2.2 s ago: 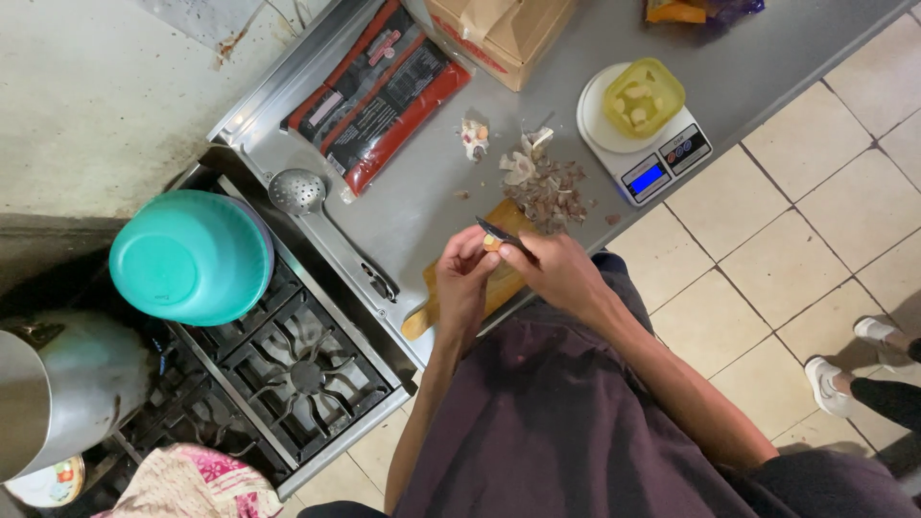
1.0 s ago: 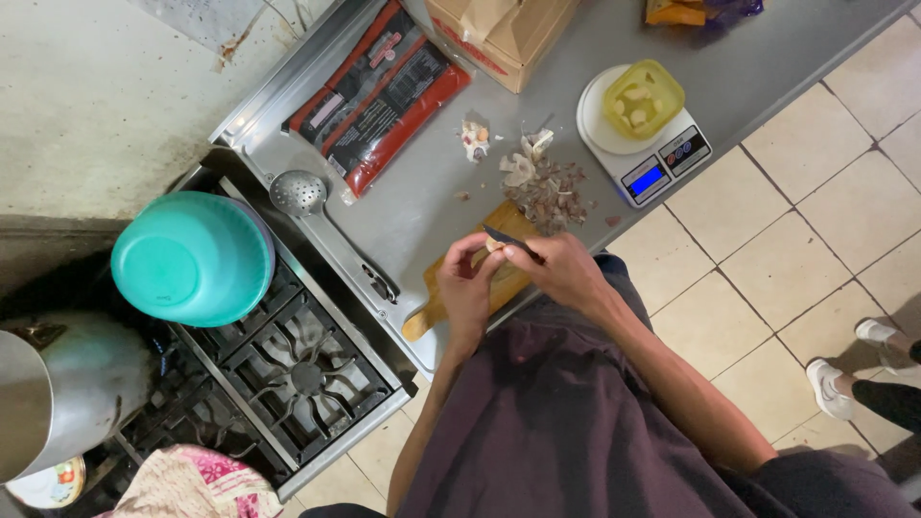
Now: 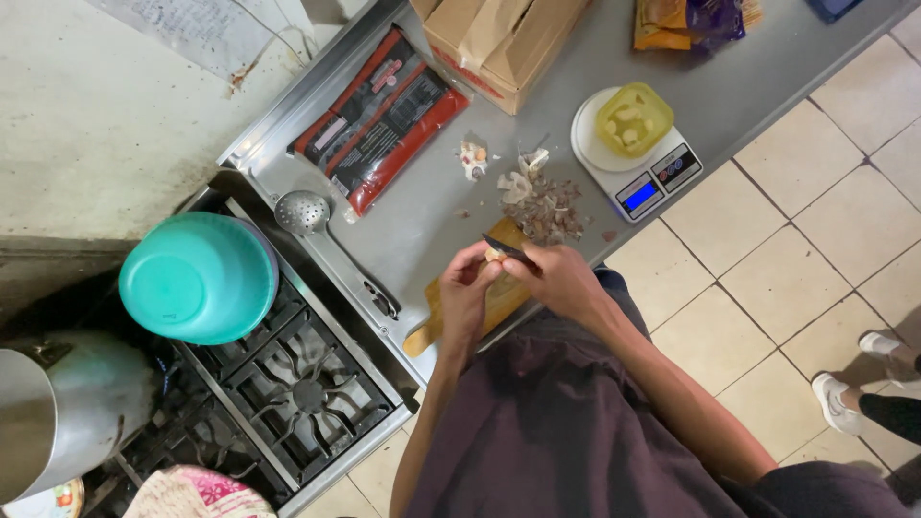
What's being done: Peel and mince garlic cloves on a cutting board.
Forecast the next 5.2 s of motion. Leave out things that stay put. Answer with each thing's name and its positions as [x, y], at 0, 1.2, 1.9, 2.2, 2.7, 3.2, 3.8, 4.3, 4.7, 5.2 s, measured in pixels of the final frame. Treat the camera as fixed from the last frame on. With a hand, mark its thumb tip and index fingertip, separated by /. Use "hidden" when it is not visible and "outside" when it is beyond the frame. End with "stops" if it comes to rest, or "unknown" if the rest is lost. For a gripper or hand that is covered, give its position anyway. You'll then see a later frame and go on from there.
small kitchen knife: [512, 253] [517, 241] [516, 244] [509, 249] [544, 201] [550, 189] [522, 241] [525, 246] stops
left hand: [499, 264]/[492, 242] [495, 254]/[490, 232] [497, 255]/[491, 234] [496, 255]/[482, 238] [489, 254]/[484, 233] [486, 251]/[480, 229] [501, 259]/[499, 233] [507, 262]/[506, 237] [509, 263]/[507, 238] [511, 267]/[512, 242]
right hand: [506, 266]/[521, 261] [508, 257]/[523, 249] [510, 254]/[536, 265] [509, 257]/[536, 269] [539, 212]/[559, 227] [549, 211]/[558, 207] [519, 256]/[542, 261] [519, 264]/[537, 263] [521, 265]/[544, 268] [517, 267]/[543, 270]

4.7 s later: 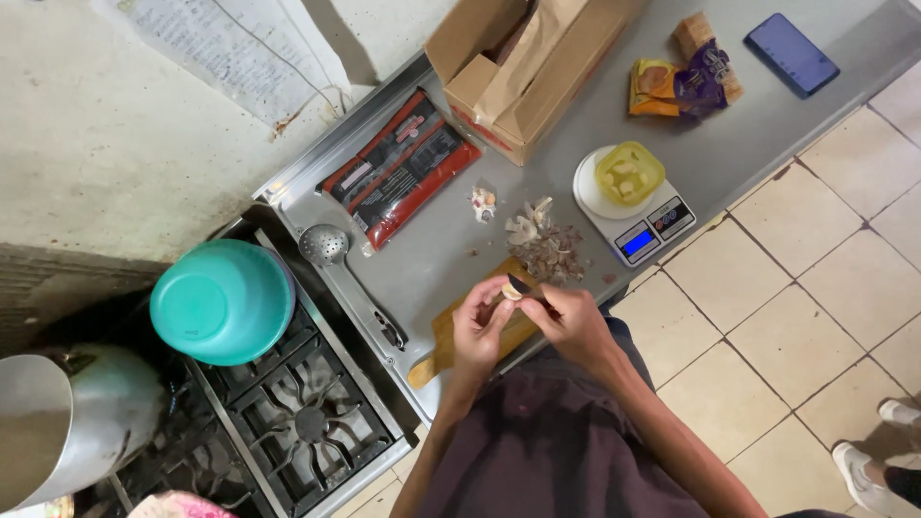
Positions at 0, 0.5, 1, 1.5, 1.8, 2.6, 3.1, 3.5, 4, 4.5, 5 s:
small kitchen knife: [527, 291] [521, 290] [517, 291] [517, 295] [552, 248] [523, 289] stops
garlic clove: [511, 292] [510, 296] [506, 295] [483, 283] [496, 281] [508, 295] stops
left hand: [511, 302]/[510, 279] [512, 305]/[514, 281] [511, 307]/[509, 286] [478, 289]/[482, 270] [488, 288]/[493, 270] [511, 305]/[508, 282] stops
right hand: [522, 304]/[544, 309] [518, 305]/[542, 310] [519, 304]/[543, 319] [521, 307]/[542, 317] [552, 259]/[565, 274] [520, 305]/[533, 306] [517, 310]/[536, 310] [520, 308]/[532, 310] stops

